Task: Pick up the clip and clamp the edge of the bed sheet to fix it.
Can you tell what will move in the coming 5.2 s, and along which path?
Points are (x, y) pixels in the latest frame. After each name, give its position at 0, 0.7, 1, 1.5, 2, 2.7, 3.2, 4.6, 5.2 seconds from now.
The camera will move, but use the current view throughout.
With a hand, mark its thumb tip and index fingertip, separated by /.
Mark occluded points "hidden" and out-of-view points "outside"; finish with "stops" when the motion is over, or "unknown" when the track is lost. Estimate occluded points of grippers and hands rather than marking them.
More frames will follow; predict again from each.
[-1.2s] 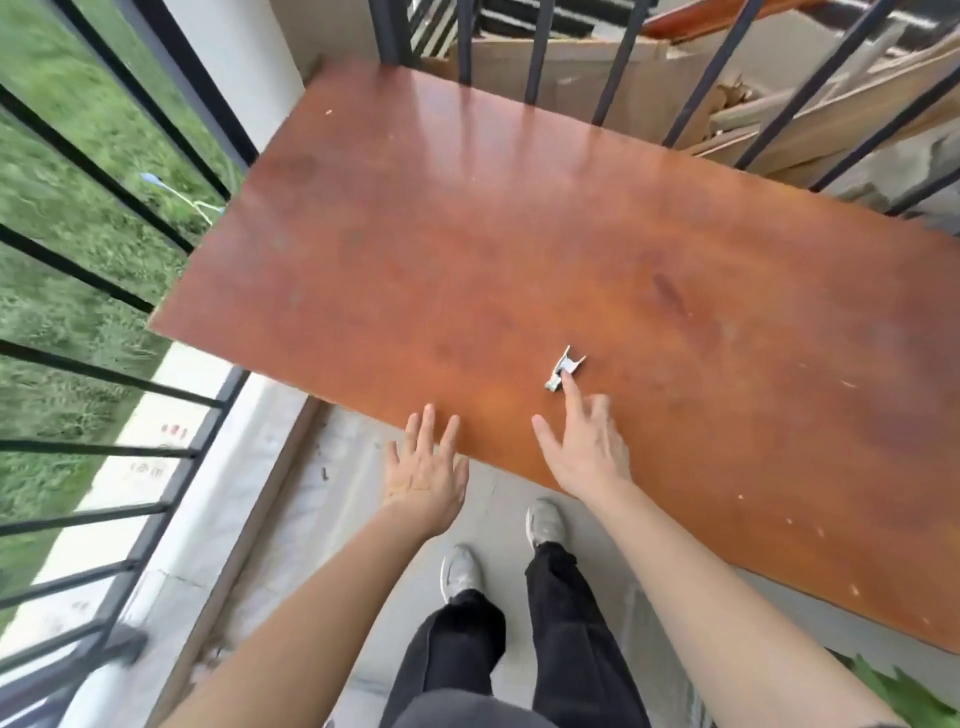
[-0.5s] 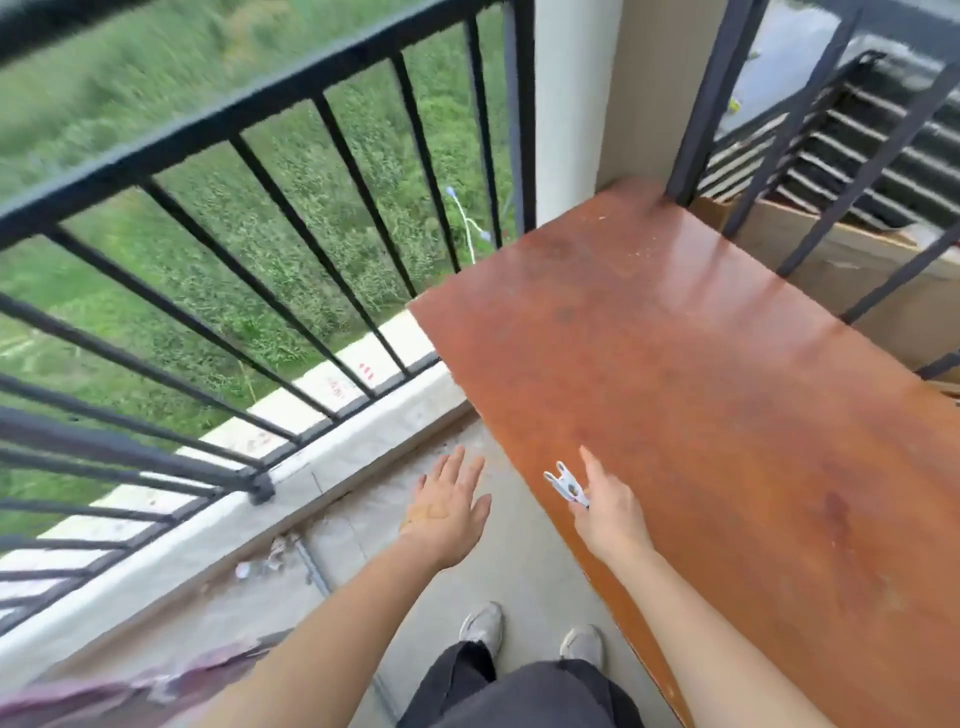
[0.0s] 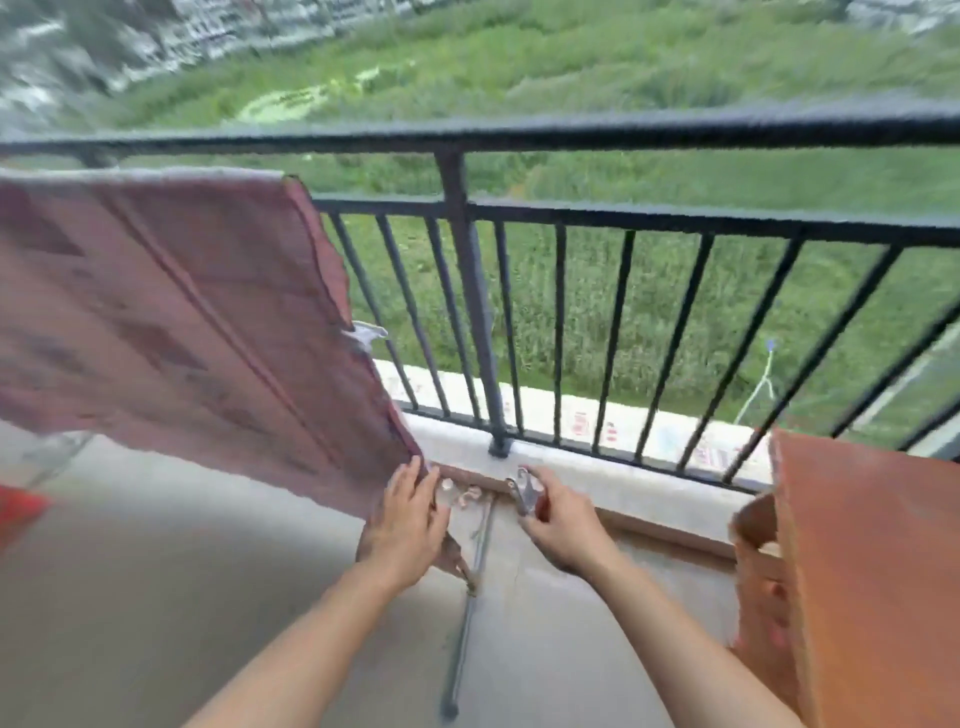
silver metal clip: (525, 491) (34, 461) outside outside outside outside outside outside outside
pink patterned bed sheet: (195, 338) (195, 338) (195, 338) (195, 338) (195, 338) (195, 338) (195, 338) outside outside
left hand: (446, 501)/(435, 466) outside outside outside outside outside outside outside outside
right hand: (525, 514)/(519, 472) (31, 446)/(53, 468) outside outside outside outside outside outside outside

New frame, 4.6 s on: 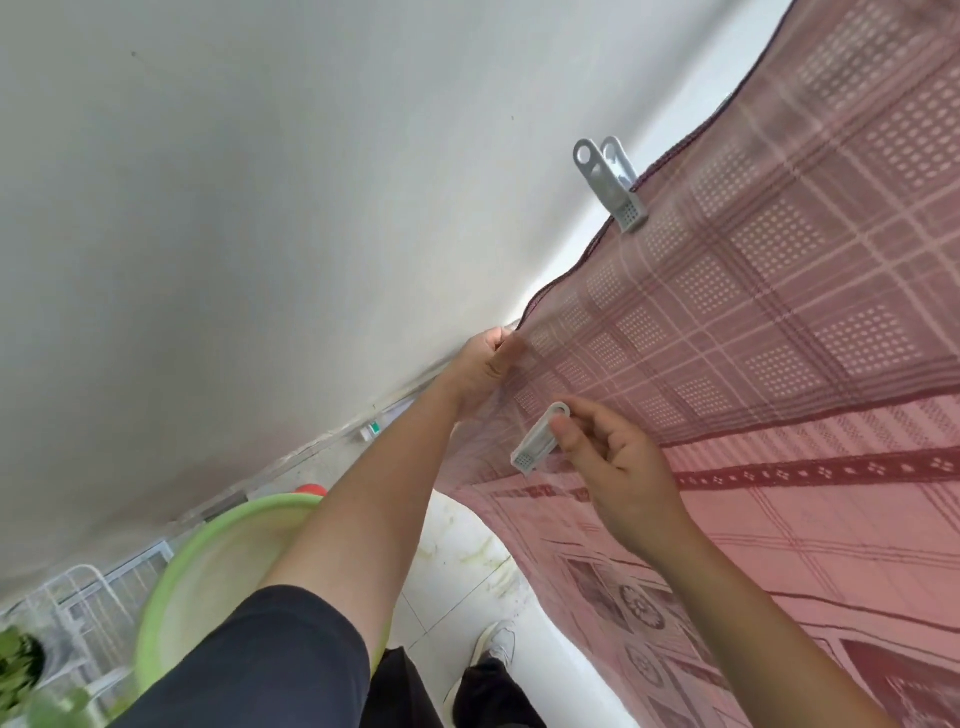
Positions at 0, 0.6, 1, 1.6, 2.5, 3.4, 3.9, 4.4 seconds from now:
silver metal clip: (540, 438) (450, 287) (483, 328) (458, 342) (439, 350) (453, 323) (455, 360) (453, 390)
pink patterned bed sheet: (750, 405) (687, 445) (662, 451) (614, 452) (559, 463) (558, 451) (560, 454) (559, 466)
left hand: (538, 332)/(531, 362) (494, 364)/(499, 366) (491, 368)/(496, 365) (466, 447)/(454, 393) (461, 418)/(468, 400) (480, 401)/(473, 404) (462, 401)/(463, 398) (446, 407)/(459, 402)
right hand: (560, 423)/(551, 400) (439, 255)/(448, 245) (462, 302)/(463, 303) (437, 315)/(455, 319) (426, 325)/(440, 342) (439, 300)/(459, 314) (435, 340)/(441, 339) (433, 377)/(436, 376)

